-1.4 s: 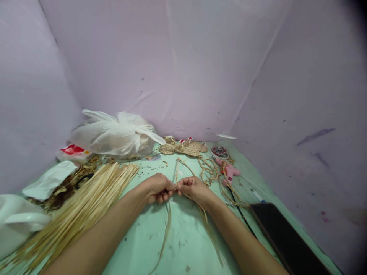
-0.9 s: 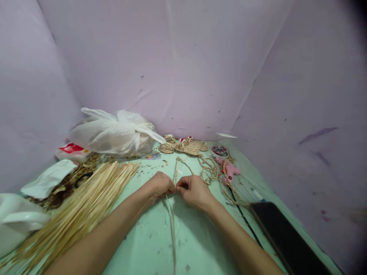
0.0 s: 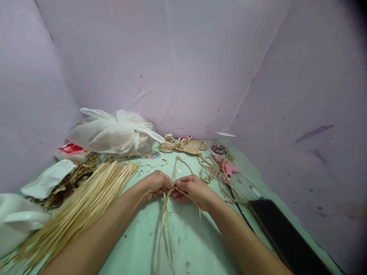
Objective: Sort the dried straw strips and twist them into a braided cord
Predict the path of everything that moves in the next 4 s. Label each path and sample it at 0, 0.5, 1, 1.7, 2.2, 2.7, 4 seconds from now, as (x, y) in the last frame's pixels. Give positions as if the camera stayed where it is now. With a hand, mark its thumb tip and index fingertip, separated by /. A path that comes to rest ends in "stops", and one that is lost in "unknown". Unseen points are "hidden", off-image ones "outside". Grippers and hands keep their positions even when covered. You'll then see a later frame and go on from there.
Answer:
left hand: (173, 187)/(169, 187) (168, 193)/(169, 195) (175, 198)/(173, 196) (172, 194)/(172, 194) (171, 195)/(171, 192) (175, 193)/(172, 194) unknown
right hand: (178, 182)/(176, 186) (176, 192)/(175, 193) (177, 192)/(177, 191) (180, 192)/(177, 194) (174, 203)/(172, 204) (177, 188)/(175, 192) (179, 194)/(178, 191)

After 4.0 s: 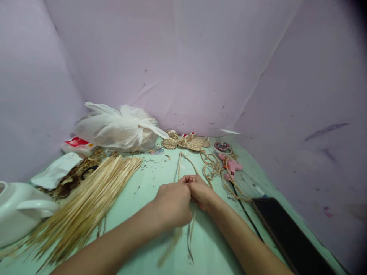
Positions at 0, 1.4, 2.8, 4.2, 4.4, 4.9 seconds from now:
braided straw cord: (178, 176) (178, 182) (175, 183) stops
long dried straw strip: hidden hidden hidden (144, 199) (143, 200) (144, 207)
right hand: (182, 188)/(181, 186) (182, 194)/(182, 197) (178, 191)/(178, 193) stops

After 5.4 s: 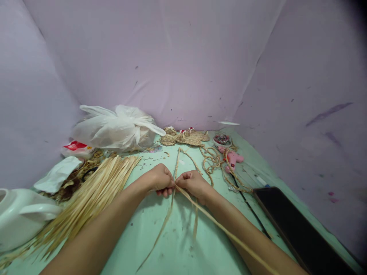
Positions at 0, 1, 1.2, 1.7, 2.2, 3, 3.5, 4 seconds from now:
braided straw cord: (175, 180) (178, 176) (178, 177) (178, 179) (177, 179) (176, 179) (176, 181) (175, 172)
long dried straw strip: (221, 227) (207, 227) (208, 226) (210, 229) (210, 231) (212, 219) hidden hidden
left hand: (174, 186)/(174, 191) (180, 182)/(178, 186) (179, 184)/(179, 188) (177, 185)/(178, 189) (176, 186)/(176, 188) (177, 185)/(175, 185) (171, 188)/(173, 191) (182, 201)/(179, 199)

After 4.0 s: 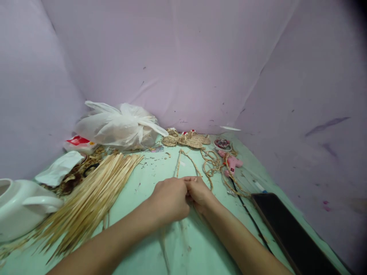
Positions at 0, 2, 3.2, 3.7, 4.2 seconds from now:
braided straw cord: (177, 173) (175, 186) (176, 188) (176, 183) (177, 182)
long dried straw strip: hidden (144, 242) (165, 246) (146, 242) (148, 241)
left hand: (183, 201)/(181, 199) (174, 192)/(174, 194) (168, 180)/(168, 182) (177, 192)/(172, 197) unknown
right hand: (181, 188)/(179, 187) (180, 186)/(178, 189) (177, 190)/(178, 190) (180, 192)/(176, 192) (178, 207)/(176, 205)

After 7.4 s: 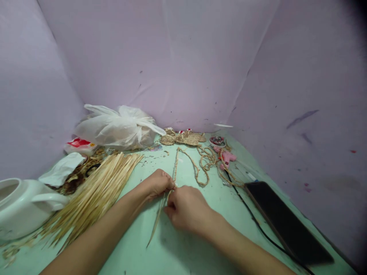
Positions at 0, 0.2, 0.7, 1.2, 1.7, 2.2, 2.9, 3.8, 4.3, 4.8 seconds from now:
long dried straw strip: (210, 223) (210, 221) (211, 235) (209, 240) (210, 224) (233, 214) (148, 226) (161, 228) (137, 237) hidden
left hand: (173, 189)/(173, 189) (177, 188)/(171, 189) (169, 190)/(170, 191) (176, 198)/(177, 199) (176, 186)/(174, 192) (173, 191)/(171, 189) (174, 191)/(171, 191) (170, 190)/(167, 195) (173, 187)/(169, 191) (172, 192)/(171, 195)
right hand: (171, 206)/(173, 209) (183, 176)/(181, 180) (177, 188)/(176, 191) (176, 187)/(174, 187) (173, 187)/(174, 190) (182, 195)/(178, 196) (178, 181)/(175, 183) (176, 188)/(175, 188) (175, 188)/(176, 186) (177, 191)/(176, 191)

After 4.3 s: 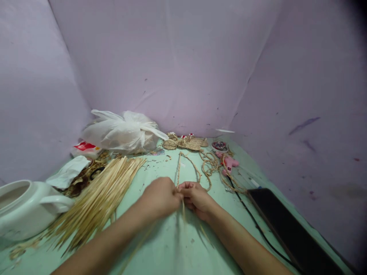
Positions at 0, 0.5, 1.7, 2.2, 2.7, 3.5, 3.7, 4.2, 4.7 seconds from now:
long dried straw strip: (140, 242) hidden (141, 232) (174, 234) (210, 236) (211, 234) (212, 238) (212, 240) hidden
left hand: (176, 192)/(172, 197) (175, 197)/(173, 200) (175, 197)/(177, 201) (173, 205)/(173, 211) (171, 185)/(173, 186) (177, 193)/(174, 194) (175, 195)/(174, 193) (174, 197)/(172, 199) (174, 199)/(175, 199)
right hand: (178, 193)/(179, 191) (180, 197)/(178, 197) (177, 191)/(178, 197) (178, 196)/(177, 198) (174, 192)/(178, 197) (175, 189)/(178, 197) (174, 194)/(178, 197) (179, 197)/(176, 198) (180, 211)/(177, 208)

